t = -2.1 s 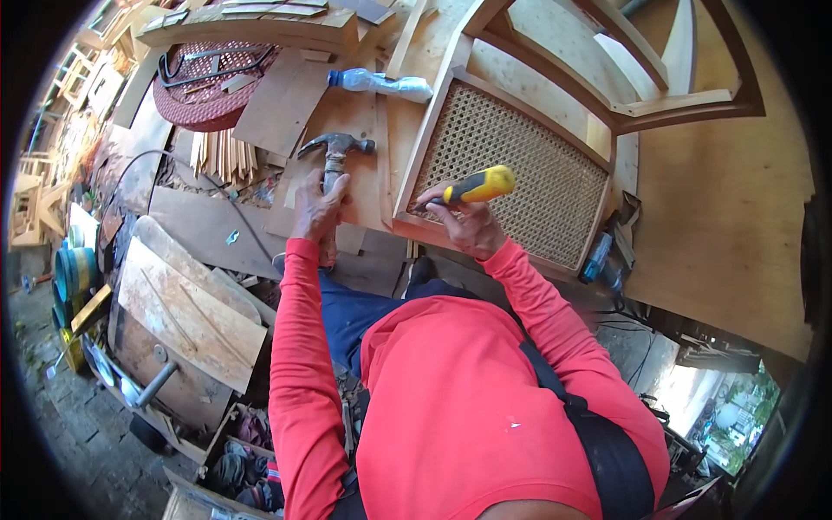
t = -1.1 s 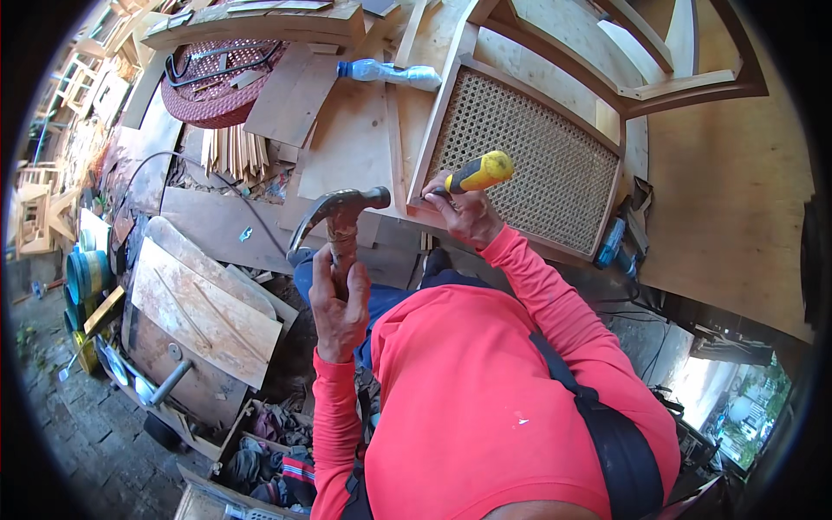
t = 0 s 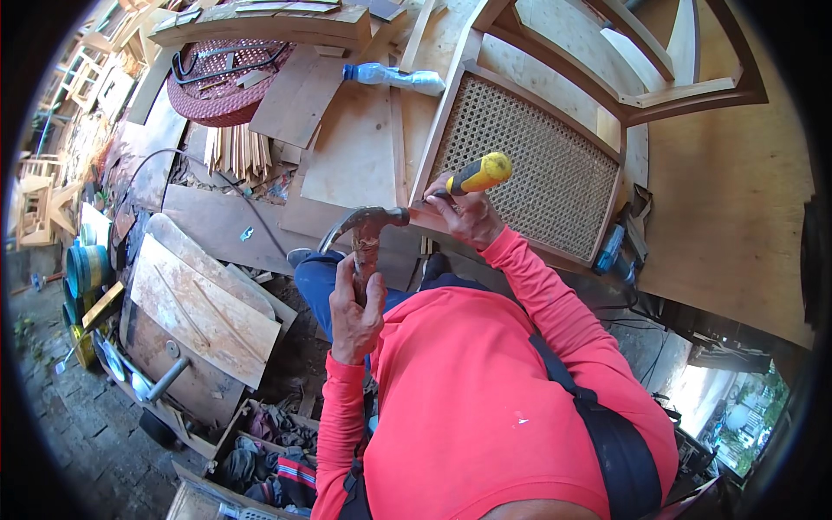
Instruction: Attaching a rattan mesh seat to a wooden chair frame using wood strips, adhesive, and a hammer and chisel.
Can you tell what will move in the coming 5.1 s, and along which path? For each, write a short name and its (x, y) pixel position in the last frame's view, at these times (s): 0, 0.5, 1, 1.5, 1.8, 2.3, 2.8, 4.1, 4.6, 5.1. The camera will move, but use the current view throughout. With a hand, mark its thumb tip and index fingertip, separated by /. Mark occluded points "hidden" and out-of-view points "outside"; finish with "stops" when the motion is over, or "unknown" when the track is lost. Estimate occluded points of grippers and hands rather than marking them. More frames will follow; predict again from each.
claw hammer with wooden handle: (365, 257) (367, 254) (368, 257) (368, 255) (368, 253) (367, 238) (414, 239) (322, 252) (352, 215) (375, 193)
chisel with yellow and black handle: (464, 181) (465, 178) (464, 179) (465, 179) (462, 182) (444, 188) (460, 178) (495, 163) (503, 180) (490, 205)
left hand: (378, 277)/(367, 257) (379, 274)/(368, 253) (378, 274)/(371, 259) (380, 272)/(372, 258) (381, 273)/(370, 253) (374, 268)/(358, 220) (404, 289)/(402, 228) (341, 284)/(332, 275) (371, 223)/(360, 230) (403, 206)/(380, 207)
right hand: (435, 202)/(431, 197) (434, 200)/(432, 197) (434, 199)/(430, 195) (434, 200)/(432, 196) (433, 200)/(430, 198) (422, 204)/(424, 189) (423, 199)/(422, 189) (443, 181)/(440, 176) (446, 191)/(449, 178) (439, 205)/(440, 191)

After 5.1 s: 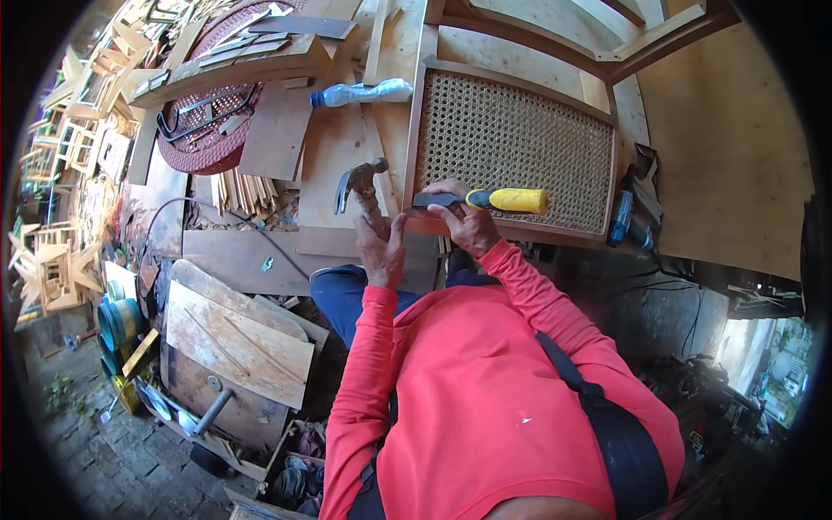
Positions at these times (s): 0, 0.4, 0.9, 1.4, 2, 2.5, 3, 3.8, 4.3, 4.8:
claw hammer with wooden handle: (370, 208) (374, 207) (374, 205) (376, 205) (340, 228) (369, 304) (349, 303) (348, 278) (322, 282) (334, 251)
chisel with yellow and black handle: (484, 199) (481, 201) (474, 204) (473, 203) (441, 208) (416, 206) (438, 200) (453, 179) (429, 180) (454, 171)
left hand: (400, 215)/(379, 221) (403, 213)/(382, 218) (402, 212)/(381, 215) (402, 212)/(380, 215) (359, 243)/(343, 221) (370, 336)/(365, 316) (366, 327)/(344, 304) (358, 299)/(356, 304) (345, 308)/(333, 289) (360, 277)/(345, 271)
right hand: (433, 209)/(431, 194) (433, 208)/(433, 193) (427, 211)/(429, 196) (428, 211)/(429, 194) (417, 214)/(419, 200) (409, 216)/(407, 197) (413, 208)/(415, 196) (423, 200)/(425, 189) (410, 204)/(411, 188) (419, 196)/(421, 182)

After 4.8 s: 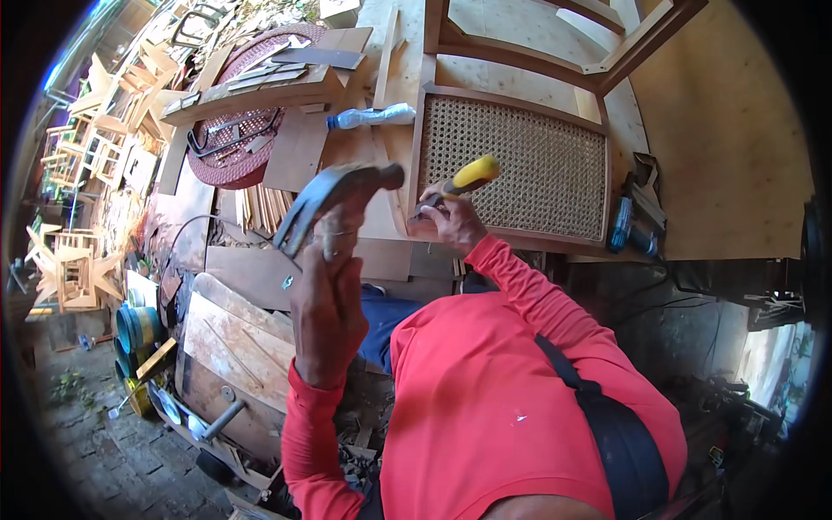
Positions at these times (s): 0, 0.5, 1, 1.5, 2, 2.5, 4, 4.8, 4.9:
claw hammer with wooden handle: (338, 240) (388, 270) (388, 274) (391, 278) (391, 282) (353, 256) (188, 172) (317, 240) (321, 244)
chisel with yellow and black handle: (455, 186) (460, 182) (431, 179) (430, 177) (432, 177) (424, 178) (411, 186) (416, 279) (431, 268)
left hand: (360, 263)/(346, 258) (393, 283)/(388, 287) (396, 284)/(390, 292) (398, 289)/(392, 297) (399, 295)/(393, 302) (366, 273)/(360, 274) (225, 211)/(219, 198) (329, 253)/(332, 266) (334, 256)/(337, 268)
right hand: (424, 210)/(425, 197) (430, 206)/(427, 202) (422, 209)/(423, 205) (421, 211)/(422, 206) (423, 210)/(423, 206) (421, 214)/(416, 204) (419, 215)/(414, 207) (424, 245)/(416, 237) (427, 243)/(419, 233)

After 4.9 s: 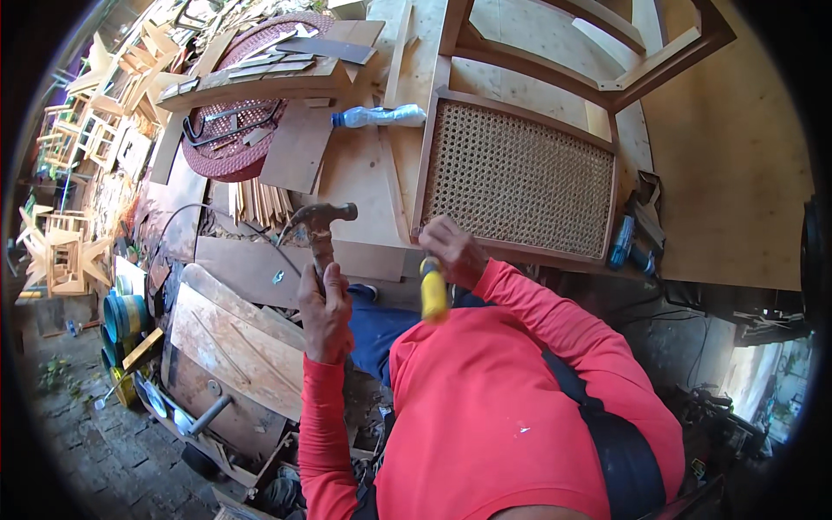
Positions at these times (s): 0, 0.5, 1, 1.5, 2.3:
claw hammer with wooden handle: (321, 248) (340, 212) (345, 197) stops
chisel with yellow and black handle: (432, 276) (492, 202) (485, 203) (458, 251) (498, 220)
left hand: (334, 261)/(336, 273) (353, 219)/(344, 227) (351, 207)/(335, 202) (401, 226)/(428, 232) (509, 250)/(500, 228)
right hand: (429, 250)/(421, 239) (450, 216)/(446, 211) (450, 215)/(443, 210) (446, 220)/(437, 204) (515, 274)/(492, 252)

